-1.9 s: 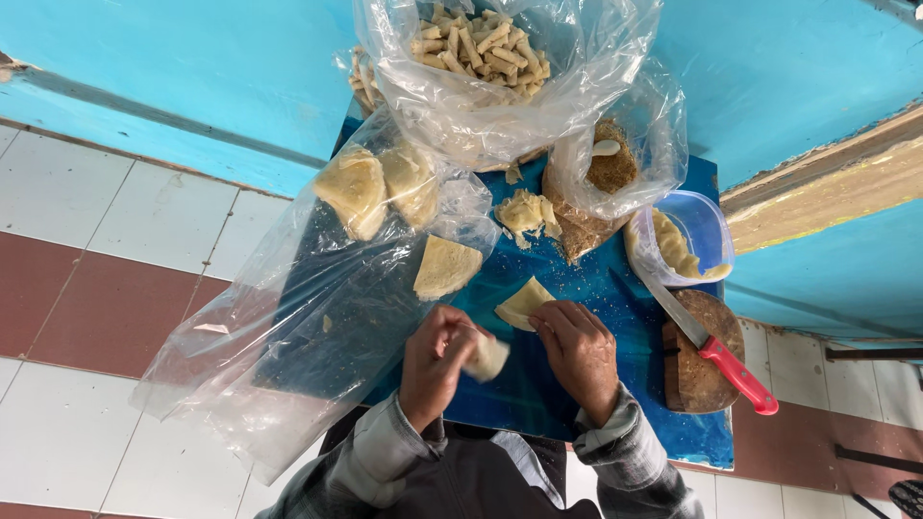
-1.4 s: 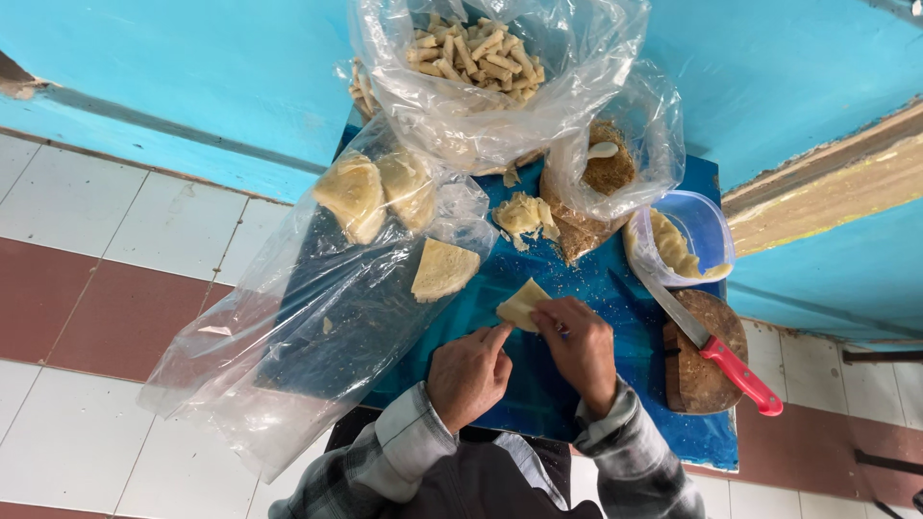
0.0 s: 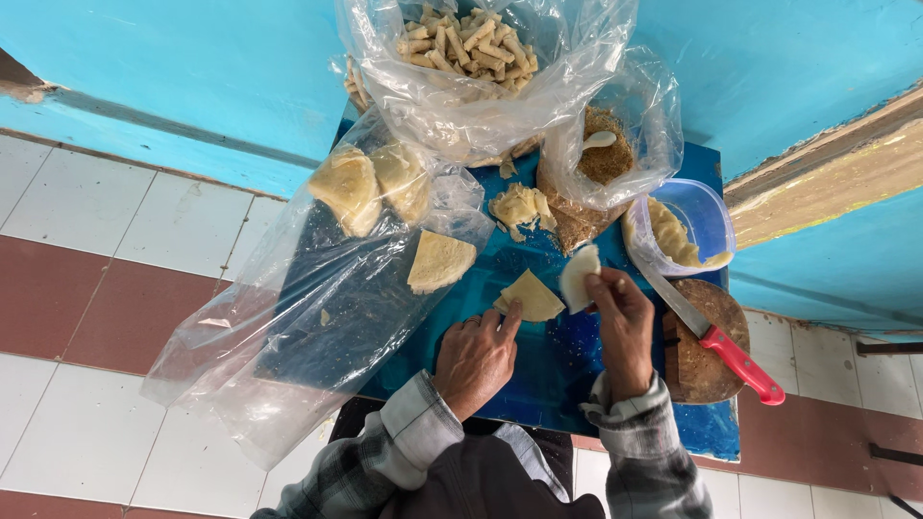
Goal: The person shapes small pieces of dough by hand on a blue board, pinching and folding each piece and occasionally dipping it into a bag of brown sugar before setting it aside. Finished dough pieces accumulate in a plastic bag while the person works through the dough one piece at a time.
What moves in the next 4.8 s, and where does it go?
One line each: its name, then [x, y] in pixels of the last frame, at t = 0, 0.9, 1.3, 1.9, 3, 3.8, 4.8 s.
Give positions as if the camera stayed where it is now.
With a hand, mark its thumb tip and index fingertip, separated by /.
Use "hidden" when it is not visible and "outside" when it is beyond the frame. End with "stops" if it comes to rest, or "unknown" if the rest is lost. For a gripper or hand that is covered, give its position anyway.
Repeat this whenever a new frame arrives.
thin pale dough wrapper: hidden [484, 341] [483, 337] [479, 332] [503, 347] [523, 361] [532, 354]
thin pale dough wrapper: [580, 278] [522, 347] [522, 347] [522, 347] hidden hidden hidden
thin pale dough wrapper: [529, 297] [529, 297] [549, 289] [536, 336] [533, 345] hidden hidden
left hand: [511, 340]/[514, 301] [487, 304]/[493, 282] [483, 302]/[493, 289] [476, 297]/[484, 284] [492, 315]/[502, 304] [503, 375]/[505, 358] [511, 376]/[512, 357]
right hand: [593, 279]/[586, 273] [537, 304]/[543, 292] [554, 270]/[548, 270] [559, 345]/[559, 336] [539, 368]/[545, 343] [536, 368]/[543, 350] [670, 247]/[677, 230]

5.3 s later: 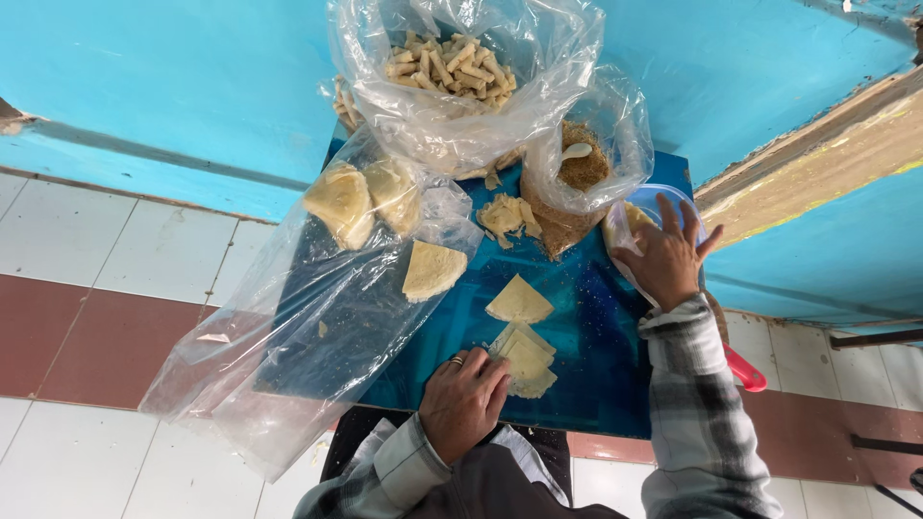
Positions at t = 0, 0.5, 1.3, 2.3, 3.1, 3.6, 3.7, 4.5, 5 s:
right hand: [612, 256]/[635, 239] [629, 305]/[623, 273] [609, 311]/[593, 288] [563, 332]/[521, 313] [567, 344]/[522, 316] [573, 339]/[528, 311] [582, 341]/[547, 311] [564, 331]/[523, 307] [616, 277]/[634, 257]

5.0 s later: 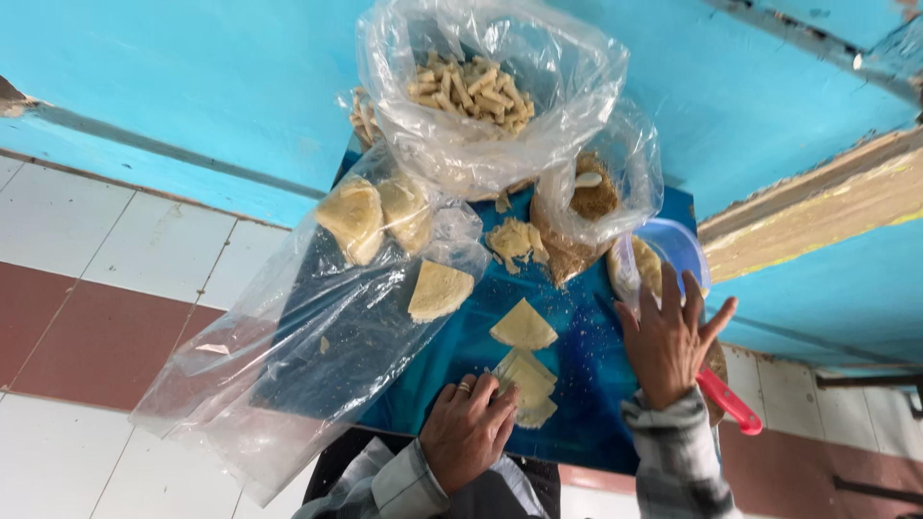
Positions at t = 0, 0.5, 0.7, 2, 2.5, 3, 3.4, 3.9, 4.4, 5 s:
left hand: [512, 413]/[514, 387] [503, 407]/[506, 386] [507, 411]/[509, 389] [502, 410]/[502, 391] [500, 415]/[502, 395] [498, 414]/[499, 396] [499, 408]/[506, 392] [538, 278]/[559, 250] [536, 258]/[539, 247] [520, 259]/[523, 250]
right hand: [616, 306]/[636, 287] [574, 183]/[571, 169] [582, 183]/[578, 177] [570, 145]/[582, 141] [563, 206]/[566, 200] [614, 206]/[602, 189] [628, 286]/[642, 234] [571, 285]/[560, 255] [559, 230]/[581, 235] [552, 198]/[570, 207]

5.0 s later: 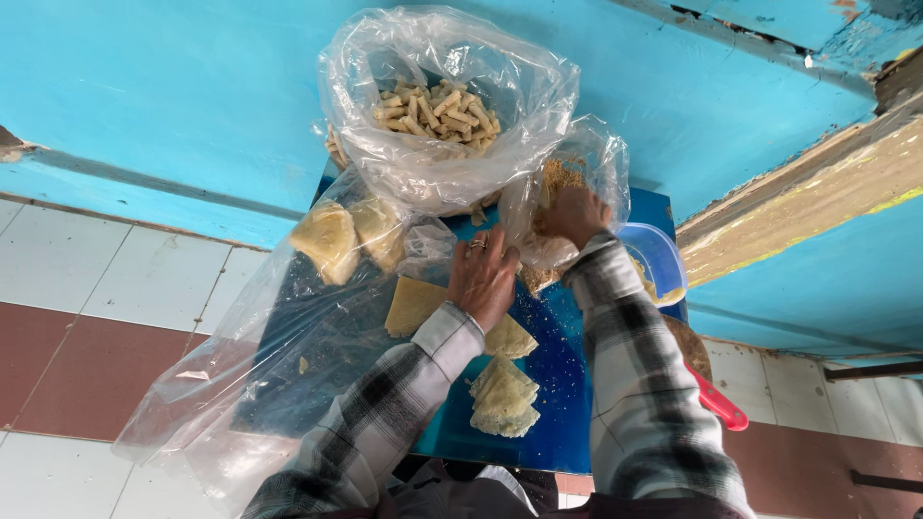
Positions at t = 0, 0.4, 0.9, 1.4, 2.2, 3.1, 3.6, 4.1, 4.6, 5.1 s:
small white plastic spoon: hidden [558, 206] [594, 211] [565, 203] [523, 403] [568, 387] [560, 304] [552, 225] stops
left hand: [506, 270]/[507, 260] [495, 256]/[499, 234] [497, 311]/[498, 299] [477, 403]/[473, 378] [486, 415]/[480, 388] [505, 426]/[502, 410] [475, 428]/[468, 415] [481, 423]/[471, 418] [490, 432]/[484, 419] [494, 440]/[496, 417]
right hand: [534, 208]/[552, 215] [576, 203]/[576, 209] [626, 222]/[617, 223] [585, 196]/[586, 193] [563, 411]/[559, 398] [611, 403]/[610, 401] [557, 206]/[554, 211] [534, 416]/[547, 404] [528, 425]/[539, 404] [526, 426]/[540, 404]

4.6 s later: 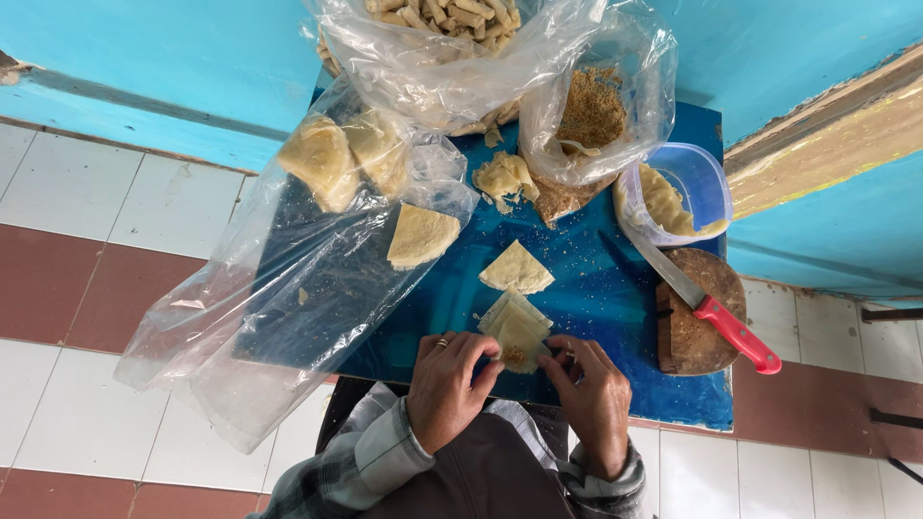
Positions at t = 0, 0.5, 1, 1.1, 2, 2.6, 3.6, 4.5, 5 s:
thin pale dough wrapper: [518, 339] [519, 340] [517, 344] [514, 345] [511, 340] [513, 331] [515, 319] [514, 303] [507, 298]
left hand: [500, 365]/[494, 353] [504, 373]/[507, 351] [499, 372]/[503, 360] [495, 373]/[503, 362] [503, 341]/[504, 329] [501, 336]/[499, 333] [502, 337]/[502, 327] [499, 320]/[507, 302] [503, 288]/[502, 302]
right hand: [540, 359]/[552, 340] [538, 360]/[554, 340] [531, 368]/[538, 351] [523, 378]/[530, 353] [521, 346]/[522, 337] [519, 339]/[528, 327] [522, 336]/[521, 322] [530, 328]/[524, 304] [537, 304]/[531, 293]

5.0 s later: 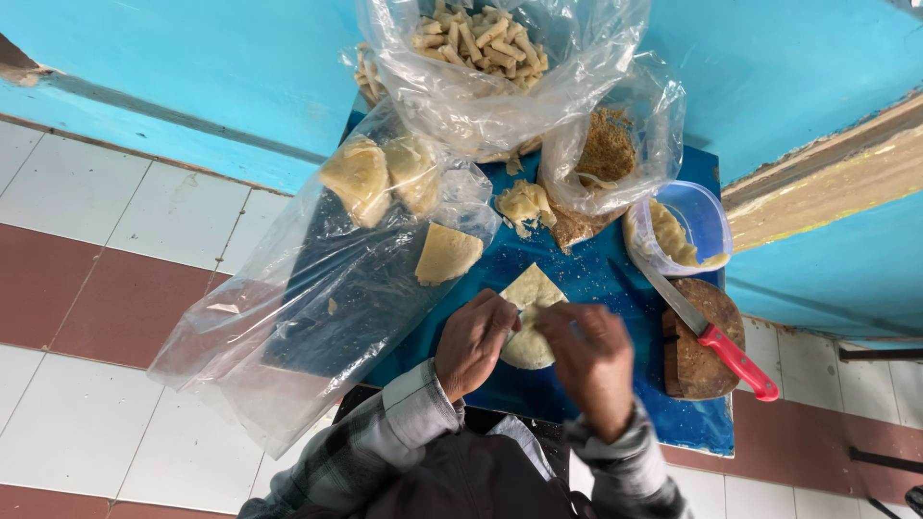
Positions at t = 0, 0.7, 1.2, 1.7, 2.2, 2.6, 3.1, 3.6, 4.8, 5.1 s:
small white plastic spoon: [593, 180] [593, 180] [597, 171] [613, 215] [555, 346] [549, 347] [565, 338] hidden [583, 183] [583, 183]
left hand: [513, 308]/[511, 322] [517, 343]/[505, 333] [513, 338]/[501, 335] [512, 334]/[500, 330] [519, 363]/[522, 317] [520, 359]/[524, 315] [485, 364]/[480, 348] [502, 367]/[488, 355] [510, 369]/[504, 353] [516, 374]/[518, 352]
right hand: [549, 325]/[543, 314] [651, 164]/[651, 158] [609, 159]/[615, 157] [653, 220]/[645, 221] [580, 347]/[579, 336] [573, 364]/[568, 346] [592, 352]/[587, 342] [598, 189]/[590, 184] [540, 364]/[554, 353] [535, 366]/[545, 355]

